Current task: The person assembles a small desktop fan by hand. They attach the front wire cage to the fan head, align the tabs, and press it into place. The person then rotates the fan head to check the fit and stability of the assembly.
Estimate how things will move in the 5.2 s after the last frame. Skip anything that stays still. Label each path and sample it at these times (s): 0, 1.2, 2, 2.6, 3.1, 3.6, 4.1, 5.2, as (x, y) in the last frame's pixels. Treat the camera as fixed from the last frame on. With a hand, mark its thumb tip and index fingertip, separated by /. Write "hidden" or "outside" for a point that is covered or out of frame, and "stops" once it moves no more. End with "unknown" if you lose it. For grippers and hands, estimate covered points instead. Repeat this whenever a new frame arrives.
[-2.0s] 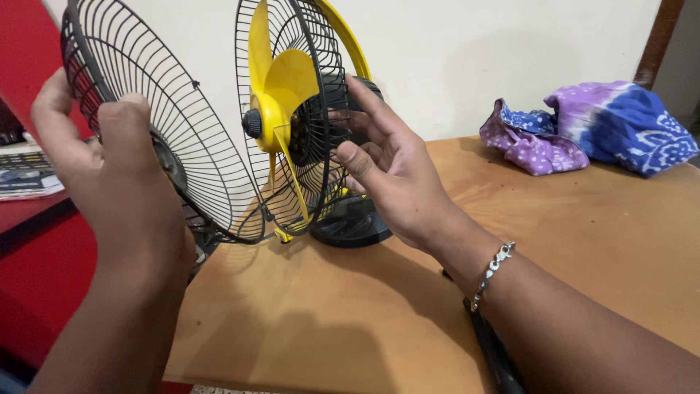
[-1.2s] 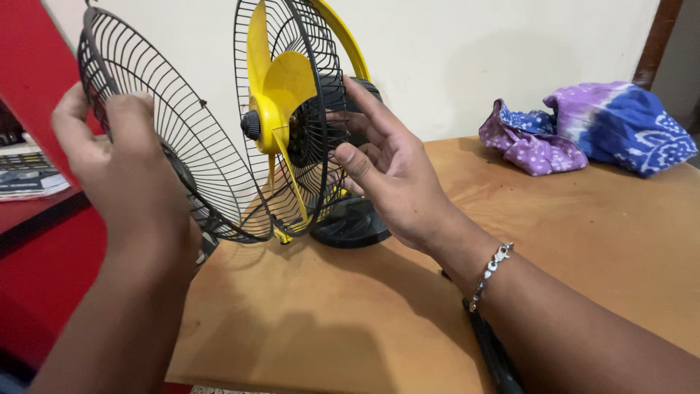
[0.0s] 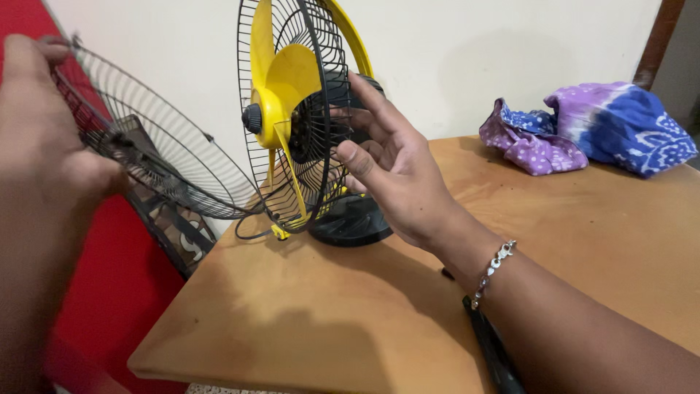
black front wire cage: (153, 148) (207, 131) (204, 118) (237, 107) (244, 107) (211, 115) (205, 120) (222, 120)
yellow and black desk fan: (317, 123) (320, 124) (324, 122) (331, 120) (334, 120) (328, 124) stops
left hand: (105, 45)/(87, 26) (243, 161)/(150, 86) (211, 111)/(137, 53) (255, 93)/(179, 38) (268, 92)/(192, 39) (214, 92)/(144, 47) (197, 96)/(140, 53) (230, 73)/(160, 47)
right hand: (341, 148)/(354, 78) (332, 153)/(340, 80) (326, 160)/(335, 80) (328, 159)/(336, 81) (324, 159)/(334, 81) (333, 153)/(341, 82) (333, 152)/(341, 81) (329, 157)/(338, 83)

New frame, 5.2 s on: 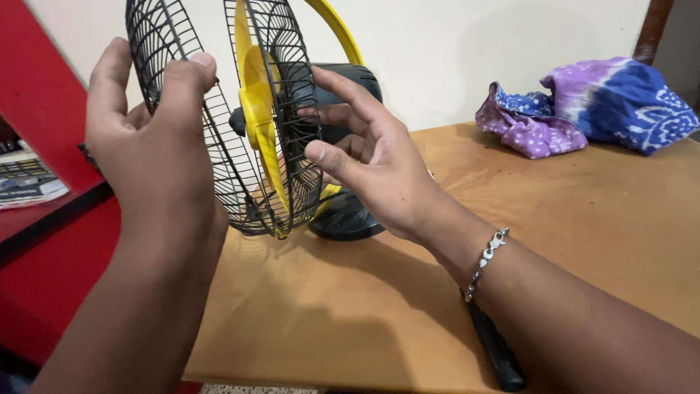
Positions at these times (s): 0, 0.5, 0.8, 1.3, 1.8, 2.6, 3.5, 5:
black front wire cage: (195, 115) (194, 113) (207, 110) (212, 105) (219, 103) (215, 101) (219, 105) (216, 98)
left hand: (196, 65)/(126, 40) (198, 76)/(128, 39) (231, 72)/(151, 38) (245, 60)/(164, 32) (224, 46)/(180, 21) (222, 40)/(177, 28) (223, 74)/(179, 39) (243, 62)/(161, 52)
right hand: (308, 151)/(316, 73) (302, 150)/(313, 68) (297, 156)/(306, 73) (295, 156)/(304, 74) (299, 155)/(307, 78) (284, 215)/(311, 75) (281, 223)/(306, 86) (261, 216)/(305, 88)

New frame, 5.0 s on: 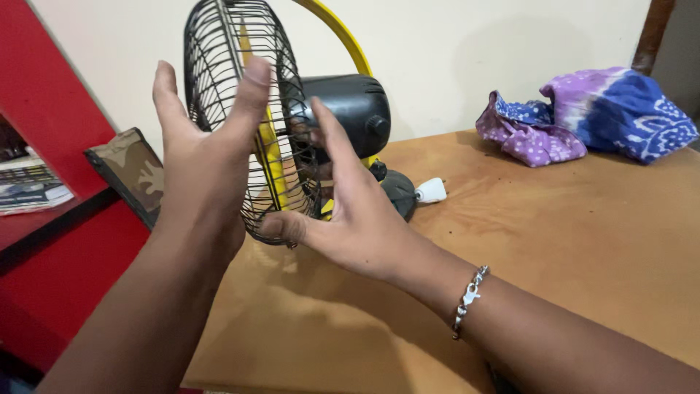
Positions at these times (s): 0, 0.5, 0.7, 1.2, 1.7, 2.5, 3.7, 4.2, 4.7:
black front wire cage: (224, 112) (223, 116) (227, 115) (222, 116) (216, 116) (222, 131) (218, 113) (232, 123) (233, 122)
left hand: (252, 78)/(171, 67) (273, 84)/(178, 71) (273, 80)/(192, 67) (211, 67)/(187, 68) (270, 72)/(175, 72) (245, 69)/(194, 29) (195, 53)/(207, 19) (273, 53)/(187, 39) (268, 55)/(190, 46)
right hand: (268, 226)/(310, 102) (270, 205)/(308, 114) (268, 208)/(308, 111) (272, 212)/(301, 111) (286, 196)/(299, 126) (207, 1)/(202, 37) outside outside outside

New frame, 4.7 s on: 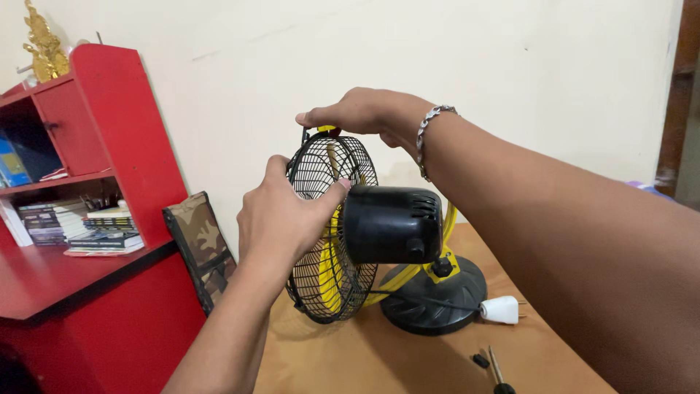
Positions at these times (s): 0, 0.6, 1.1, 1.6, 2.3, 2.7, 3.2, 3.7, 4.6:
black front wire cage: (306, 224) (307, 226) (300, 223) (301, 225) (293, 224) (290, 228) (322, 223) (339, 209) (395, 191)
yellow and black desk fan: (374, 230) (376, 232) (373, 232) (374, 229) (369, 232) (362, 237) (376, 232) (394, 212) (395, 200)
left hand: (347, 185)/(288, 171) (349, 183)/(288, 169) (339, 189)/(287, 156) (340, 184)/(289, 151) (326, 188)/(288, 155) (313, 191)/(294, 157) (349, 188)/(311, 161) (336, 185)/(315, 159) (334, 221)/(307, 205)
right hand: (301, 123)/(339, 124) (306, 121)/(341, 124) (351, 129)/(341, 129) (301, 122)/(345, 123) (328, 131)/(345, 108) (297, 165)/(301, 149) (298, 147)/(335, 133) (341, 127)/(355, 117) (419, 101)/(421, 112)

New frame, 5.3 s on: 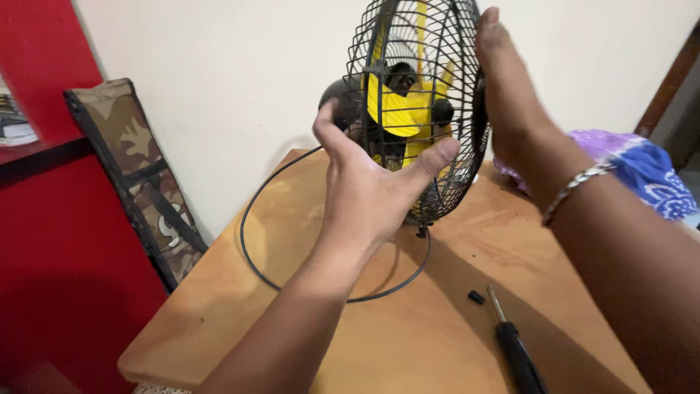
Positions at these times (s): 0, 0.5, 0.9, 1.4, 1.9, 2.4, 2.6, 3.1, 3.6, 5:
black front wire cage: (451, 107) (448, 102) (447, 83) (445, 87) (440, 91) (485, 75) (486, 74) (484, 68) (478, 74) (475, 73)
yellow and black desk fan: (394, 112) (394, 111) (388, 96) (381, 101) (377, 104) (397, 98) (396, 101) (392, 99) (392, 102) (388, 103)
left hand: (452, 145)/(345, 101) (462, 124)/(373, 80) (463, 121)/(374, 67) (452, 126)/(362, 74) (454, 133)/(355, 85) (518, 134)/(388, 76) (520, 134)/(393, 77) (493, 142)/(389, 78) (477, 135)/(387, 83) (470, 131)/(385, 89)
right hand: (495, 17)/(447, 27) (486, 15)/(444, 31) (405, 23)/(488, 1) (375, 73)/(472, 6) (375, 81)/(463, 12) (492, 43)/(496, 16) (498, 51)/(483, 20) (468, 81)/(497, 26) (444, 80)/(504, 10) (491, 37)/(453, 47)

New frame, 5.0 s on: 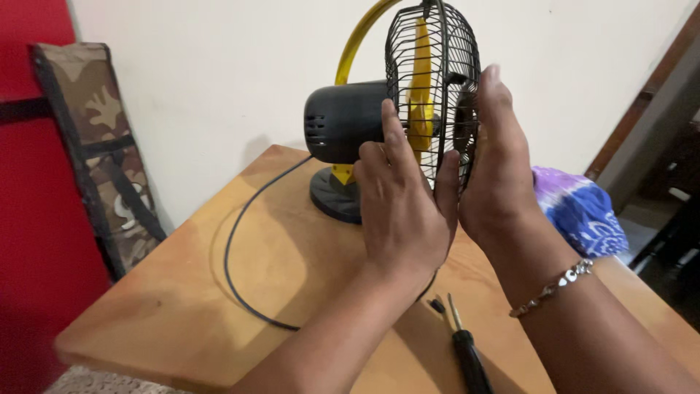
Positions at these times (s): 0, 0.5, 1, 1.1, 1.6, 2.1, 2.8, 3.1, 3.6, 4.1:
black front wire cage: (462, 104) (465, 108) (464, 107) (462, 103) (469, 102) (457, 114) (412, 119) (400, 117) (384, 113) (368, 111)
yellow and black desk fan: (381, 118) (379, 123) (380, 122) (377, 118) (384, 116) (382, 121) (367, 127) (355, 127) (347, 125) (340, 125)
black power cord with white plug: (235, 293) (235, 293) (235, 293) (235, 293) (235, 293) (235, 293) (235, 293) (218, 287) (223, 256) (277, 295)
left hand: (452, 154)/(380, 104) (463, 161)/(386, 106) (465, 159)/(386, 105) (465, 161)/(388, 106) (466, 166)/(389, 108) (459, 157)/(382, 99) (381, 107)/(331, 70) (360, 92)/(319, 70) (322, 87)/(299, 73) (278, 84)/(273, 74)
right hand: (482, 76)/(443, 77) (471, 85)/(449, 79) (463, 104)/(491, 73) (465, 102)/(484, 76) (462, 93)/(458, 81) (487, 126)/(477, 107) (407, 243)/(395, 232) (380, 217)/(372, 219) (389, 203)/(373, 225) (394, 241)/(388, 228)

